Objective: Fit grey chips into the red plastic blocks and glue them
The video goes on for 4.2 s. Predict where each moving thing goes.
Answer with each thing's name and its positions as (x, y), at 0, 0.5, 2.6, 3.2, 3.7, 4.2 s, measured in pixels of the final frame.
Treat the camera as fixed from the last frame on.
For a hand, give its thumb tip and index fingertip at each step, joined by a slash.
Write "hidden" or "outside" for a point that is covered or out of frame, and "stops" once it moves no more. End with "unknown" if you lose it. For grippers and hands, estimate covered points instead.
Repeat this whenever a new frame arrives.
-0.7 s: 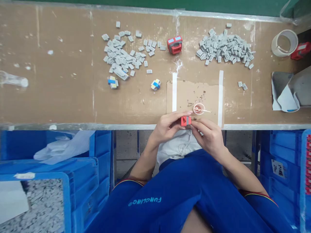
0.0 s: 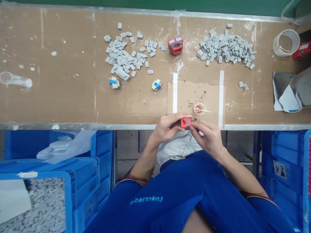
red plastic block: (175, 45) (175, 45) (171, 69) (170, 114) (183, 120) (185, 119)
left hand: (186, 129)/(192, 117) (185, 126)/(190, 115) (182, 75)/(174, 66) (170, 114)/(172, 104) (188, 127)/(186, 116) (189, 123)/(187, 114)

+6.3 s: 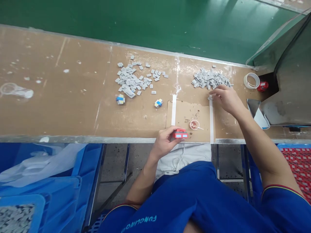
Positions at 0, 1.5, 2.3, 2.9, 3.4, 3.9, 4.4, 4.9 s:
small grey chip: (211, 96) (185, 139) (186, 136) (185, 135) (185, 135) (185, 133) (185, 133) (182, 134)
left hand: (185, 139)/(183, 131) (184, 144)/(186, 134) (187, 147)/(188, 131) (186, 144)/(187, 131) (186, 144)/(188, 132) (184, 142)/(185, 129) stops
right hand: (213, 96)/(208, 96) (189, 141)/(184, 142) (190, 141)/(187, 141) (188, 140)/(184, 140) (188, 140)/(186, 144) (189, 140)/(184, 141) (185, 139)/(184, 142) (185, 139)/(184, 143)

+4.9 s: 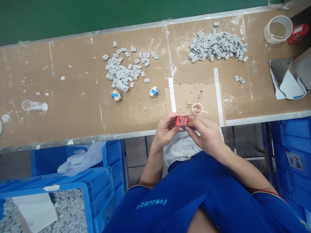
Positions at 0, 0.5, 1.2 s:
red plastic block: (182, 122) (185, 129) outside
small grey chip: (183, 121) (185, 129) hidden
left hand: (185, 129)/(185, 117) (183, 137)/(187, 121) (267, 122)/(259, 119)
right hand: (187, 126)/(188, 130) (190, 135)/(190, 141) outside

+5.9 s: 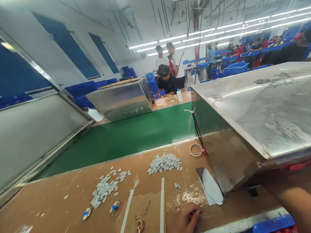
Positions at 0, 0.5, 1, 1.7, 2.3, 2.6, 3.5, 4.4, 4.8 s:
thin white glue stick: hidden hidden outside outside outside outside outside (146, 226) (147, 225)
bunch of red plastic blocks: hidden hidden (295, 190) (136, 185) stops
red plastic block: hidden hidden hidden hidden (129, 191) (120, 198) outside outside outside
small cream and blue block: (115, 207) (115, 207) (115, 207) (115, 207) (100, 216) (101, 216) (105, 215) stops
left hand: (198, 212)/(200, 214) (201, 212)/(204, 216) outside outside (129, 197)/(130, 187) (124, 197)/(127, 193) outside outside/(127, 230) outside

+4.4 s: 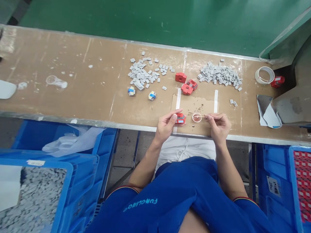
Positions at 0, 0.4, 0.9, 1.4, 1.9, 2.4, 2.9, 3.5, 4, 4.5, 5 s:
thin white glue stick: (202, 116) (203, 117) (204, 116) (191, 122) (190, 123) (202, 118) stops
red plastic block: (180, 119) (178, 123) (182, 123) (184, 125) (184, 125) (183, 126) (184, 126) (184, 129) (184, 129) (187, 131) (187, 133)
left hand: (177, 115)/(182, 113) (168, 117)/(180, 121) (187, 128)/(185, 120) (187, 128)/(187, 121) (187, 129)/(186, 122) (184, 128)/(186, 121) (184, 128)/(186, 122) (184, 131)/(187, 124) (185, 131)/(188, 123) (188, 136)/(192, 126) (189, 136)/(192, 127)
right hand: (208, 116)/(210, 119) (209, 115)/(212, 118) (212, 114)/(214, 117) (195, 123)/(196, 124) (195, 125)/(197, 125) (207, 118)/(207, 110) (220, 84)/(220, 80) (223, 92)/(220, 94) (225, 112)/(222, 113) (199, 132)/(196, 131) (192, 131)/(191, 134)

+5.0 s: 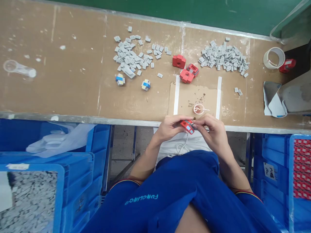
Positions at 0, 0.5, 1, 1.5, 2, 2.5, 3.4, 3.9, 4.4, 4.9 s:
red plastic block: (188, 127) (186, 127) (187, 120) (186, 122) (187, 122) (183, 127) (261, 147) hidden hidden hidden
red plastic block: (187, 76) (187, 76) (187, 76) (187, 76) (187, 76) (187, 76) (187, 76) (187, 76) (183, 76) (182, 112)
small grey chip: (192, 125) (190, 125) (188, 120) (187, 122) (188, 122) (183, 127) (262, 148) hidden hidden hidden
left hand: (190, 130)/(193, 120) (189, 130)/(192, 122) (192, 131)/(193, 114) (190, 130)/(194, 118) (190, 131)/(193, 119) (188, 136)/(191, 119) (219, 153)/(230, 134) (177, 90)/(178, 85) (189, 79)/(189, 74) (189, 119)/(186, 102)
right hand: (194, 125)/(193, 128) (195, 128)/(189, 129) (195, 124)/(191, 123) (192, 125)/(189, 126) (192, 126)/(191, 129) (190, 132)/(188, 132) (270, 155)/(268, 157) unknown

